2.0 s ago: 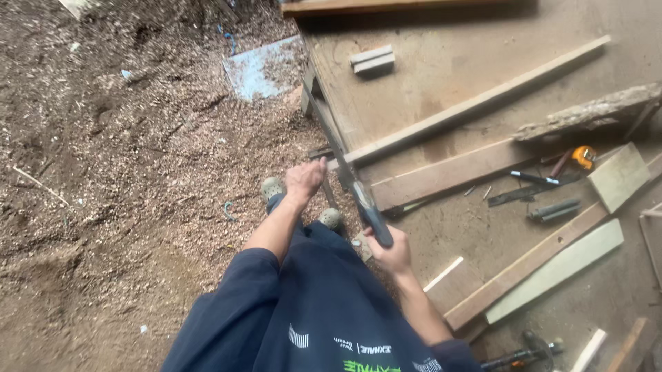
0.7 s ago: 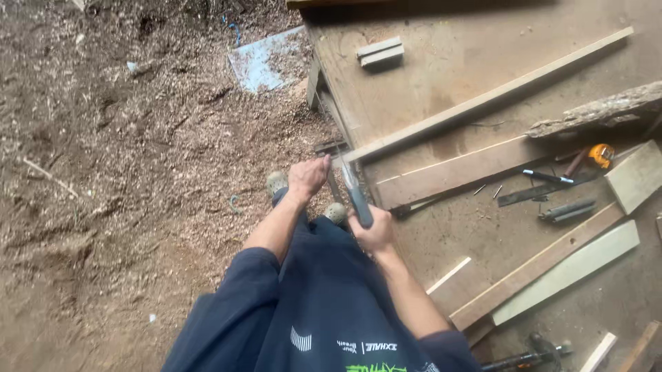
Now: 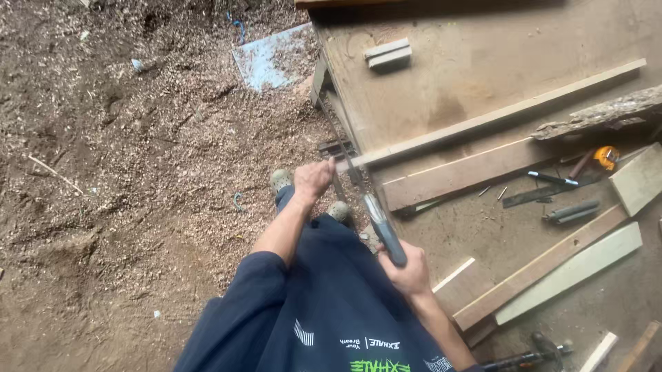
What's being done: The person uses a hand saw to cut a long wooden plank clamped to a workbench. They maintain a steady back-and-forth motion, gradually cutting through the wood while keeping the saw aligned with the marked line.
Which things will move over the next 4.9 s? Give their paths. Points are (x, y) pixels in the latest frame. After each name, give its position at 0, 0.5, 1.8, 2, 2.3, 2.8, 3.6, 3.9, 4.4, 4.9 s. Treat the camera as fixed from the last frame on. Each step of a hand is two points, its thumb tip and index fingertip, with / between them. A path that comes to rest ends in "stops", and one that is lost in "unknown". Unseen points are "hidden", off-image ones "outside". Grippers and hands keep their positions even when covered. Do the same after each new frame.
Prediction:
hand saw with dark handle: (364, 192) (362, 187) (351, 168) (361, 191) (355, 172) (357, 178) (357, 179) (362, 187) (361, 189) (363, 193)
long thin wooden plank: (490, 115) (489, 111) (486, 105) (487, 111) (489, 112) (474, 90) (489, 118) (492, 127) (494, 126) (490, 132)
left hand: (334, 160)/(323, 181) (333, 159)/(323, 181) (329, 154)/(319, 175) (331, 157)/(321, 177) (334, 158)/(322, 176) (331, 154)/(314, 167) (333, 175)/(327, 176) (336, 174)/(329, 169) (338, 175)/(330, 174) (339, 178)/(332, 176)
right hand: (383, 252)/(381, 246) (383, 252)/(379, 247) (365, 225)/(363, 220) (380, 252)/(376, 248) (373, 232)/(371, 226) (378, 238)/(374, 235) (368, 235)/(369, 231) (377, 250)/(375, 246) (373, 249)/(372, 244) (378, 259)/(375, 256)

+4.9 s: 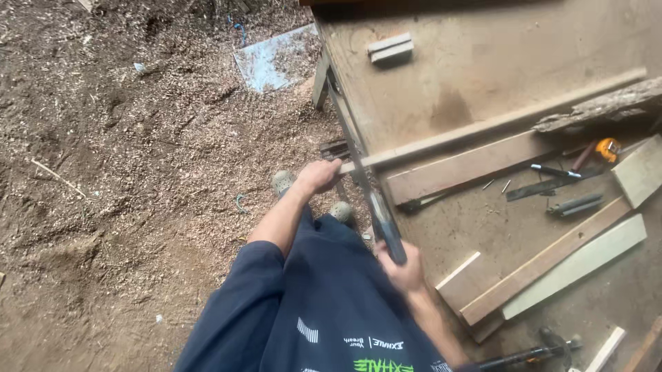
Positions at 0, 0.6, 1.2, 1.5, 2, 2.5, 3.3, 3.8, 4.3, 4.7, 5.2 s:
hand saw with dark handle: (365, 184) (371, 192) (368, 182) (364, 169) (365, 178) (358, 164) (368, 183) (368, 179) (374, 188) (370, 194) (368, 189)
long thin wooden plank: (493, 121) (496, 110) (494, 109) (496, 110) (498, 111) (494, 109) (495, 110) (499, 111) (498, 108) (494, 111) (491, 111)
right hand: (381, 250)/(378, 246) (388, 256)/(385, 254) (387, 250)/(383, 248) (380, 237)/(377, 236) (378, 240)/(374, 234) (374, 230)/(372, 225) (387, 254)/(384, 252) (387, 250)/(384, 250) (393, 257)/(388, 256) (390, 264)/(388, 262) (387, 261)/(385, 257)

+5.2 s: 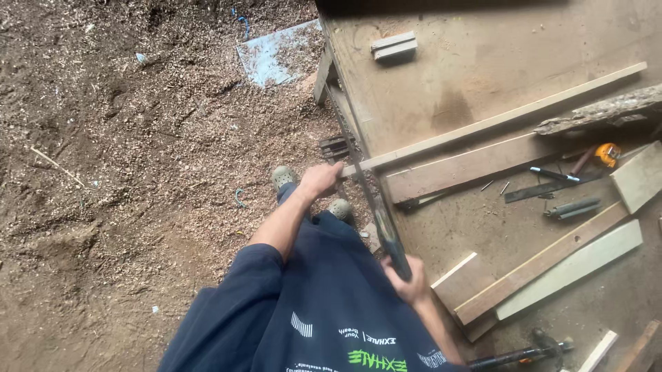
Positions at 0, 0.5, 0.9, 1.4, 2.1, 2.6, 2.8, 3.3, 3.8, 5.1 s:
hand saw with dark handle: (369, 193) (368, 188) (363, 165) (357, 165) (364, 190) (360, 179) (368, 193) (366, 191) (367, 199) (347, 145)
long thin wooden plank: (493, 119) (495, 120) (499, 118) (496, 121) (490, 122) (493, 118) (494, 121) (491, 118) (489, 120) (489, 106)
right hand: (387, 265)/(385, 262) (385, 258)/(383, 256) (375, 230)/(373, 227) (365, 225)/(363, 222) (381, 264)/(379, 261) (373, 244)/(371, 239) (384, 263)/(381, 260) (380, 260)/(378, 257) (384, 269)/(381, 265) (365, 214)/(362, 212)

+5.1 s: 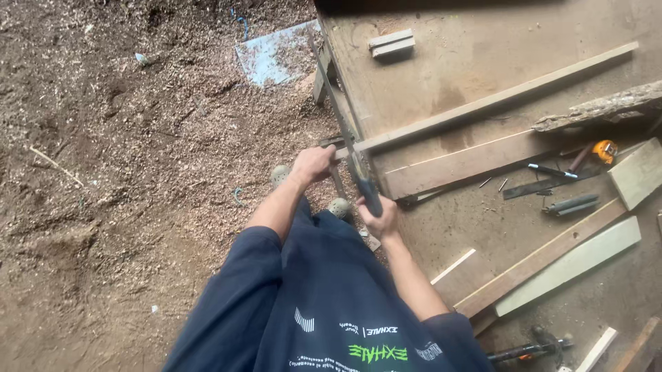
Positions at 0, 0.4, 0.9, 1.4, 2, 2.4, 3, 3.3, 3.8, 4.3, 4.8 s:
hand saw with dark handle: (346, 139) (360, 174) (361, 184) (362, 181) (358, 168) (363, 184) (352, 165) (354, 168) (347, 147) (343, 144) (344, 141)
long thin wooden plank: (486, 100) (486, 102) (482, 101) (484, 99) (486, 102) (486, 107) (478, 89) (482, 93) (486, 94) (481, 99) (485, 101)
left hand: (338, 163)/(329, 159) (337, 162)/(328, 158) (333, 162)/(325, 159) (333, 162)/(325, 159) (336, 159)/(326, 159) (334, 161)/(325, 158) (325, 156)/(319, 156) (330, 156)/(320, 153) (330, 158)/(323, 156) stops
right hand: (364, 208)/(361, 205) (374, 239)/(373, 236) (377, 246)/(373, 245) (376, 245)/(374, 243) (376, 235)/(373, 230) (377, 247)/(372, 243) (373, 234)/(371, 228) (375, 240)/(372, 233) (359, 206)/(356, 202) (355, 195)/(353, 192) (353, 195)/(352, 194)

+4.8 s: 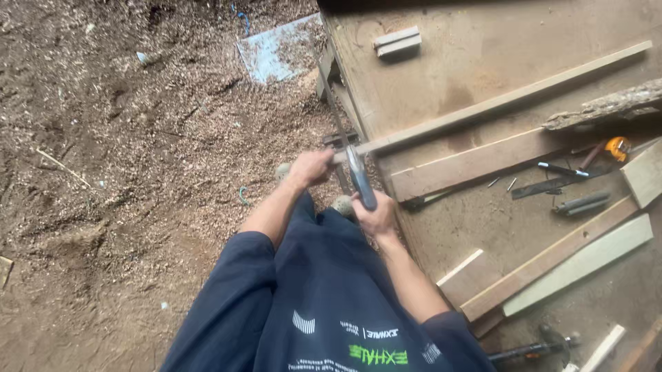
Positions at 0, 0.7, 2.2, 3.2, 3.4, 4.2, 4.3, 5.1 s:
hand saw with dark handle: (346, 145) (355, 180) (362, 182) (357, 165) (368, 184) (364, 174) (368, 192) (363, 159)
left hand: (333, 165)/(327, 162) (331, 161)/(322, 161) (341, 164)/(331, 165) (342, 163)/(332, 159) (342, 164)/(332, 159) (341, 164)/(333, 160) (340, 164)/(335, 161) (346, 170)/(339, 167)
right hand: (356, 199)/(355, 198) (370, 244)/(367, 242) (373, 242)/(371, 238) (369, 218)/(368, 215) (382, 242)/(379, 241) (376, 229)/(377, 231) (384, 256)/(381, 253) (375, 222)/(372, 220)

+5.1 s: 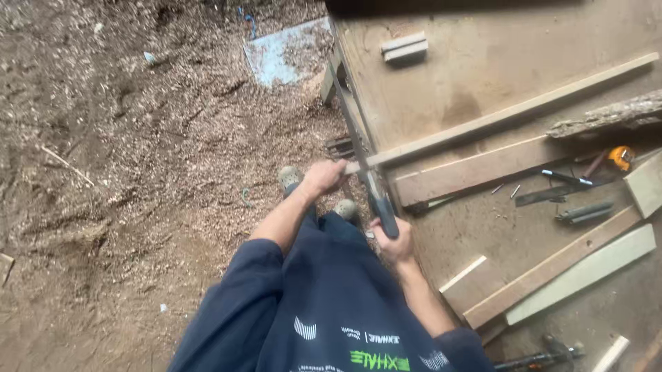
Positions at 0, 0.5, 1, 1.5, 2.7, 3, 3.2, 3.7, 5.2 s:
hand saw with dark handle: (364, 163) (362, 160) (366, 169) (367, 166) (365, 171) (358, 157) (355, 155) (357, 152) (361, 155)
long thin wooden plank: (502, 113) (497, 119) (500, 123) (497, 124) (501, 126) (496, 120) (493, 117) (496, 104) (504, 127)
left hand: (347, 174)/(339, 170) (346, 177)/(335, 170) (346, 179)/(338, 171) (345, 184)/(343, 180) (344, 177)/(339, 171) (338, 162)/(330, 157) (339, 160)/(330, 157) (336, 157)/(332, 158) (345, 164)/(338, 164)
right hand: (375, 226)/(373, 224) (378, 229)/(374, 227) (380, 236)/(380, 231) (383, 219)/(380, 211) (383, 241)/(382, 231) (370, 233)/(368, 225) (367, 235)/(368, 226) (368, 213)/(368, 207) (365, 206)/(366, 203)

